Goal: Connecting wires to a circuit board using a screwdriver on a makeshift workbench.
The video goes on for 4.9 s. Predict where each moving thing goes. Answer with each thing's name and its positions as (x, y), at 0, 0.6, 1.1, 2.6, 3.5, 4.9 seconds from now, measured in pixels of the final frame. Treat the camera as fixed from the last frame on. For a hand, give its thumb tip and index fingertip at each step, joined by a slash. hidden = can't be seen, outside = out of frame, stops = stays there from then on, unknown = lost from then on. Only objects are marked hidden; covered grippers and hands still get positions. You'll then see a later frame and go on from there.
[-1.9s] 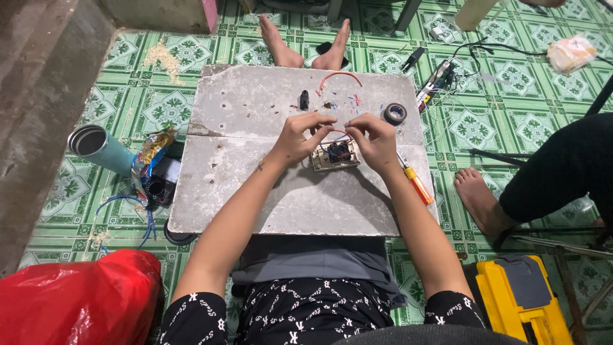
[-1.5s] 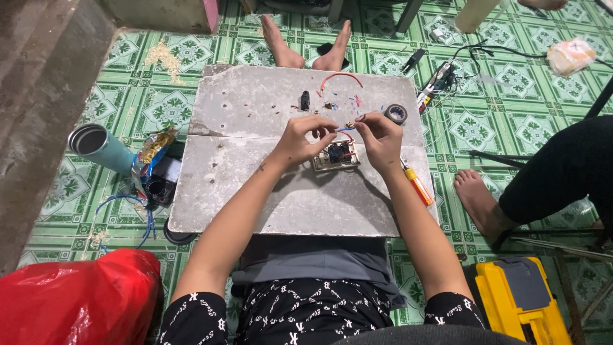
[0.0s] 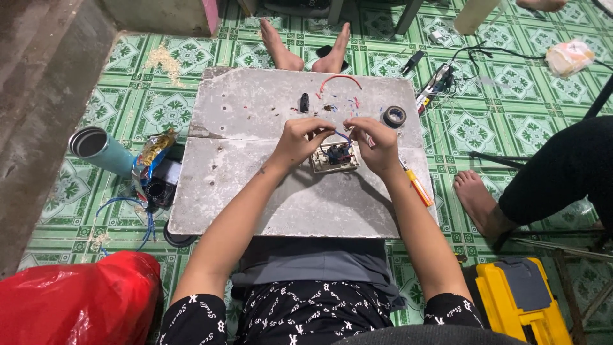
left hand: (334, 130)/(339, 127) (333, 131)/(335, 123) (334, 132)/(338, 130) (331, 132)/(336, 129) (333, 134)/(334, 134) (328, 139)/(333, 140)
right hand: (355, 125)/(346, 122) (342, 131)/(340, 131) (340, 133)/(337, 133) (338, 135)/(336, 134) (344, 131)/(338, 135) (345, 138)/(338, 142)

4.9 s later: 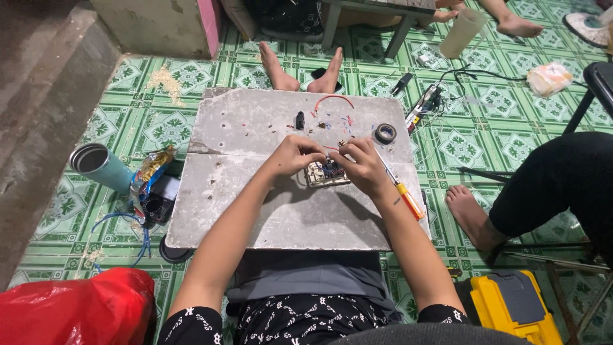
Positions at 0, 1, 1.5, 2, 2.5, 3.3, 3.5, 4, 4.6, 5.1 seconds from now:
short blue wire with metal connector: (339, 148) (340, 145) (340, 145) (338, 149) (343, 146) (351, 142) (347, 146) (341, 145) stops
left hand: (323, 155)/(329, 156) (329, 154)/(332, 143) (331, 148)/(328, 140) (332, 148)/(334, 147) (332, 147)/(335, 146) (332, 148)/(335, 148) (329, 147)/(334, 146) (333, 150)/(336, 147) (332, 151)/(335, 149) (329, 149)/(336, 152)
right hand: (340, 154)/(333, 158) (344, 142)/(343, 142) (347, 140)/(351, 139) (336, 148)/(341, 142) (333, 152)/(337, 145) (337, 146)/(361, 117) (334, 148)/(341, 138) (339, 146)/(336, 148) (338, 151)/(337, 151) (340, 152)/(334, 158)

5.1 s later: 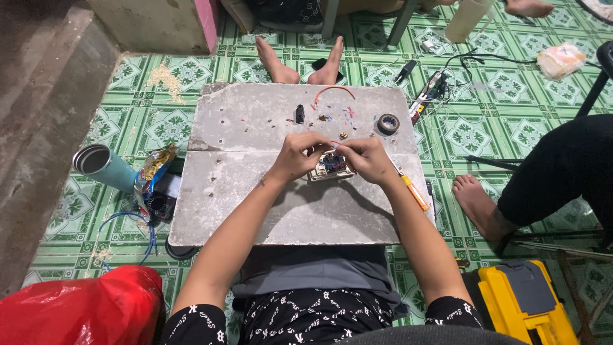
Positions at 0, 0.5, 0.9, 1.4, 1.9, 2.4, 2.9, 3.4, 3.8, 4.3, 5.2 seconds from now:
left hand: (329, 143)/(335, 146) (331, 143)/(335, 143) (332, 146)/(336, 137) (331, 143)/(333, 139) (333, 145)/(332, 143) (332, 146)/(334, 143) (330, 142)/(333, 141) (325, 133)/(332, 137) (331, 140)/(333, 139) (328, 137)/(330, 137) (328, 132)/(334, 131)

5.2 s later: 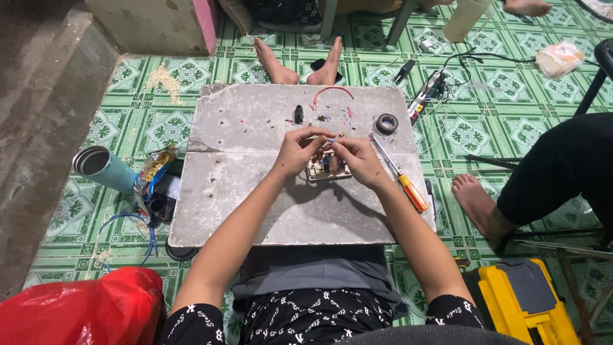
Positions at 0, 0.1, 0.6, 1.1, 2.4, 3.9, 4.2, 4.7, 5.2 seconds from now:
left hand: (327, 132)/(333, 131) (330, 138)/(335, 133) (327, 135)/(329, 133) (321, 133)/(328, 125) (325, 145)/(330, 141) (326, 148)/(331, 143) (325, 144)/(326, 144) (322, 144)/(326, 147) (325, 146)/(328, 142)
right hand: (330, 147)/(322, 154) (329, 147)/(322, 153) (332, 147)/(322, 147) (342, 136)/(335, 128) (328, 144)/(327, 142) stops

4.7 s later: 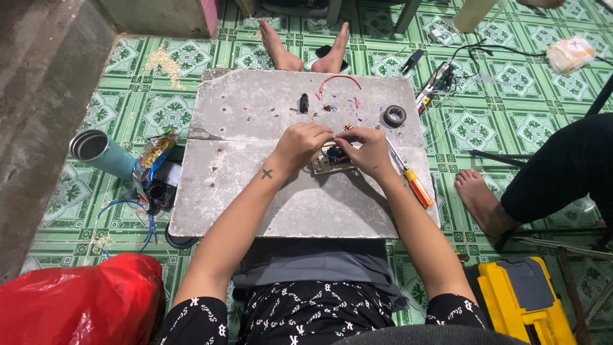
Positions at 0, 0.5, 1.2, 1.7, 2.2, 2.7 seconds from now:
left hand: (328, 134)/(332, 137) (331, 137)/(334, 132) (326, 140)/(328, 142) (328, 139)/(333, 138) (328, 148)/(334, 150) (328, 143)/(337, 142)
right hand: (337, 140)/(336, 137) (338, 138)/(337, 134) (338, 144)/(334, 141) (339, 142)/(336, 139) (336, 145)/(331, 148) (337, 141)/(336, 140)

